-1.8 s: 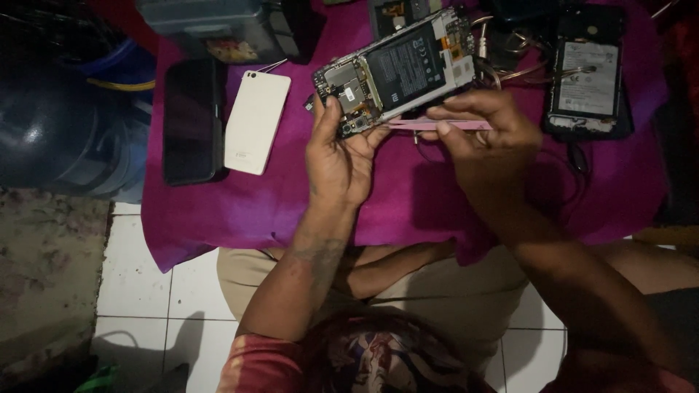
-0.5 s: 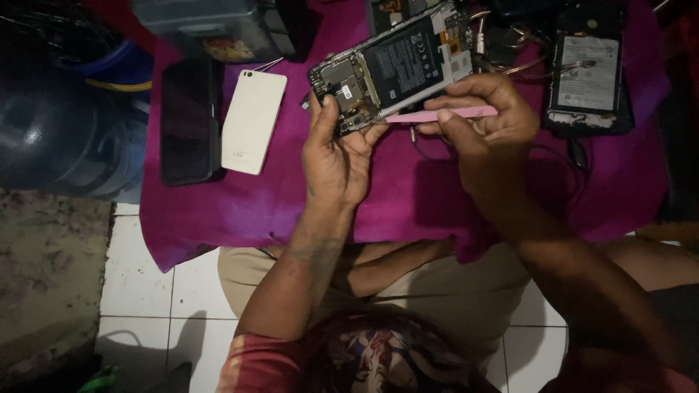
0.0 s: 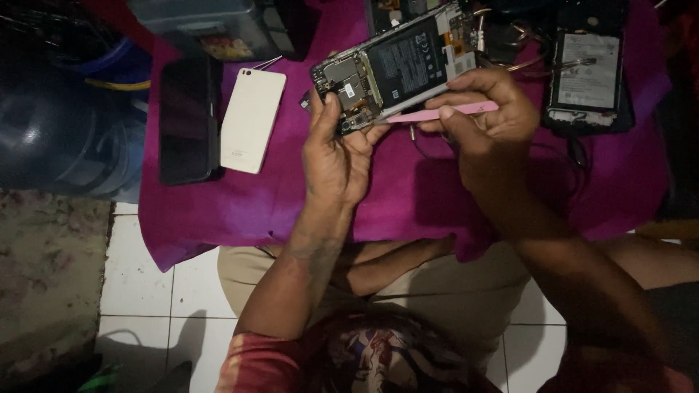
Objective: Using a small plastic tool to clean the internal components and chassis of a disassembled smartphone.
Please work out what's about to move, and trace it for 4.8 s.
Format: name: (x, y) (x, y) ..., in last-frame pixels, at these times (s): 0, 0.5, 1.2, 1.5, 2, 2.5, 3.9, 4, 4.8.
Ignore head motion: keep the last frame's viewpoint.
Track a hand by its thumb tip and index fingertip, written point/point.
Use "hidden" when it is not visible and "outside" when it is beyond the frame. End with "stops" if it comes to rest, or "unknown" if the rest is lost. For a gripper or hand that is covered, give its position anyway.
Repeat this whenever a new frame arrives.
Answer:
opened smartphone with exposed black battery: (394, 67) (396, 75) (400, 82) stops
pink tweezers: (438, 114) (436, 121) (437, 121) (435, 121) (433, 122) (437, 123) (430, 129) (430, 128) (436, 125)
left hand: (333, 99)/(335, 68) (329, 99)/(340, 76) stops
right hand: (446, 112)/(456, 86) (439, 118)/(459, 96) (439, 121)/(458, 96) (437, 118)/(456, 95) (434, 122)/(453, 98) (440, 122)/(460, 95) (432, 127)/(448, 110) (434, 123)/(449, 106) (438, 116)/(456, 95)

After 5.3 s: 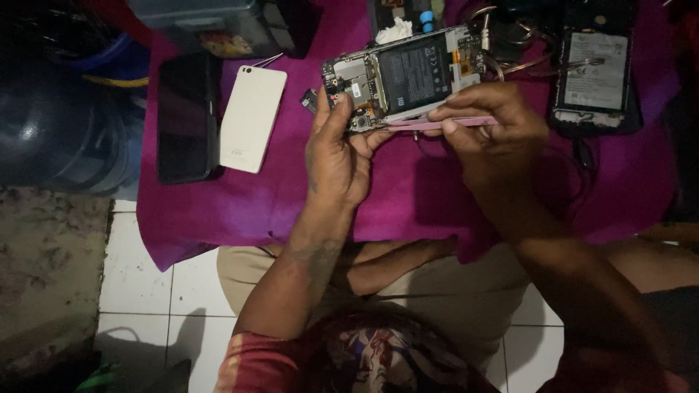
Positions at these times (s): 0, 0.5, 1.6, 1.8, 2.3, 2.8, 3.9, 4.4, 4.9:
opened smartphone with exposed black battery: (404, 76) (403, 75) (394, 73) (388, 68) (384, 66) (392, 66) (417, 5) (402, 15) (402, 21)
pink tweezers: (439, 123) (435, 124) (456, 131) (448, 136) (423, 138) (437, 127) (500, 96) (451, 85) (433, 94)
left hand: (342, 100)/(348, 68) (343, 98)/(346, 69) (334, 97)/(338, 69) (332, 95)/(334, 68) (326, 91)/(318, 66) (329, 90)/(327, 65) (335, 35)/outside (329, 36)/(328, 11) (331, 41)/(330, 18)
right hand: (441, 120)/(461, 100) (437, 124)/(457, 103) (460, 121)/(508, 61) (445, 131)/(482, 75) (417, 133)/(409, 112) (415, 123)/(420, 122) (489, 104)/(522, 62) (434, 85)/(452, 78) (411, 95)/(427, 99)

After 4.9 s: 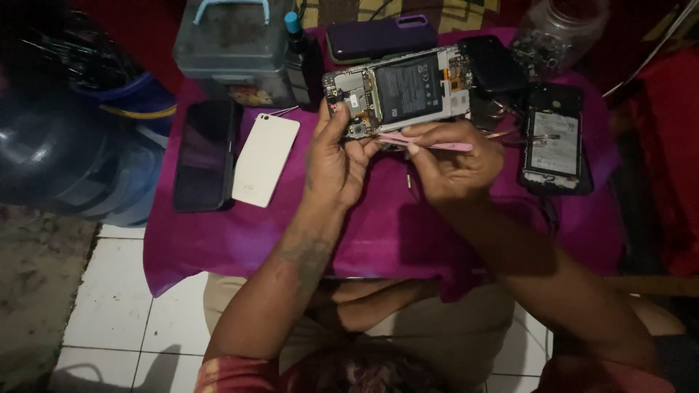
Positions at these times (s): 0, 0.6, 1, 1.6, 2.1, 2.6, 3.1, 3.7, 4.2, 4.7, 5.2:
pink tweezers: (422, 143) (424, 140) (429, 134) (432, 129) (429, 140) (427, 139) (429, 137) (428, 138) (436, 129) stops
right hand: (404, 144)/(417, 146) (414, 140)/(427, 142) (422, 130)/(435, 127) (427, 125)/(439, 123) (420, 140)/(435, 136) (421, 136)/(435, 134) (422, 136)/(436, 135) (423, 137)/(436, 136) (432, 125)/(444, 123) (429, 126)/(442, 124) (436, 121)/(445, 118)

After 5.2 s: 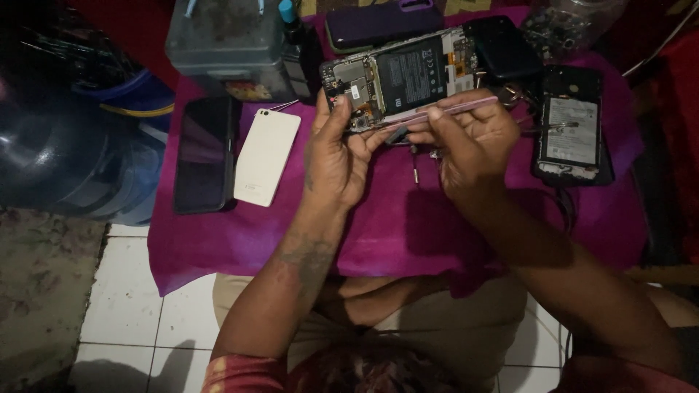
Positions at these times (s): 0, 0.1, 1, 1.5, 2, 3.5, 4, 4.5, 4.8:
right hand: (438, 109)/(448, 106) (440, 106)/(447, 103) (439, 101)/(444, 98) (439, 101)/(445, 99) (441, 101)/(448, 98) (435, 96)/(443, 93) (435, 95)/(443, 91) (439, 94)/(446, 89) (437, 102)/(447, 98)

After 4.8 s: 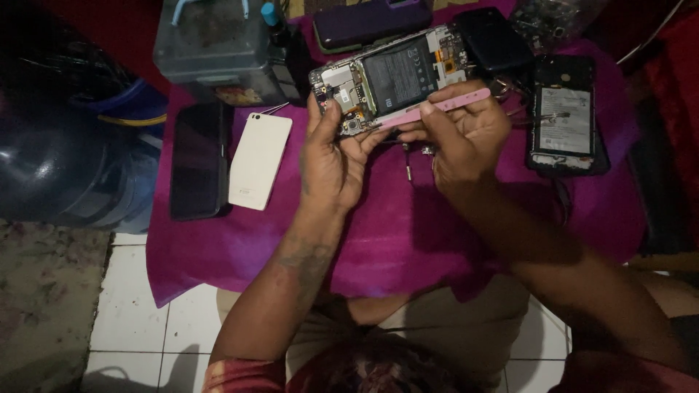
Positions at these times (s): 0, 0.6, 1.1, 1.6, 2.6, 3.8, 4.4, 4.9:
pink tweezers: (429, 110) (429, 117) (423, 117) (422, 117) (423, 135) (420, 135) (413, 146) (414, 146)
left hand: (331, 100)/(323, 78) (327, 102)/(318, 76) (327, 100)/(309, 74) (322, 102)/(312, 75) (323, 101)/(317, 74) stops
right hand: (428, 100)/(438, 96) (429, 110)/(444, 100) (422, 112)/(433, 107) (421, 112)/(431, 110) (410, 133)/(416, 129) (407, 135)/(417, 127) (394, 144)/(399, 148) (403, 142)/(407, 147)

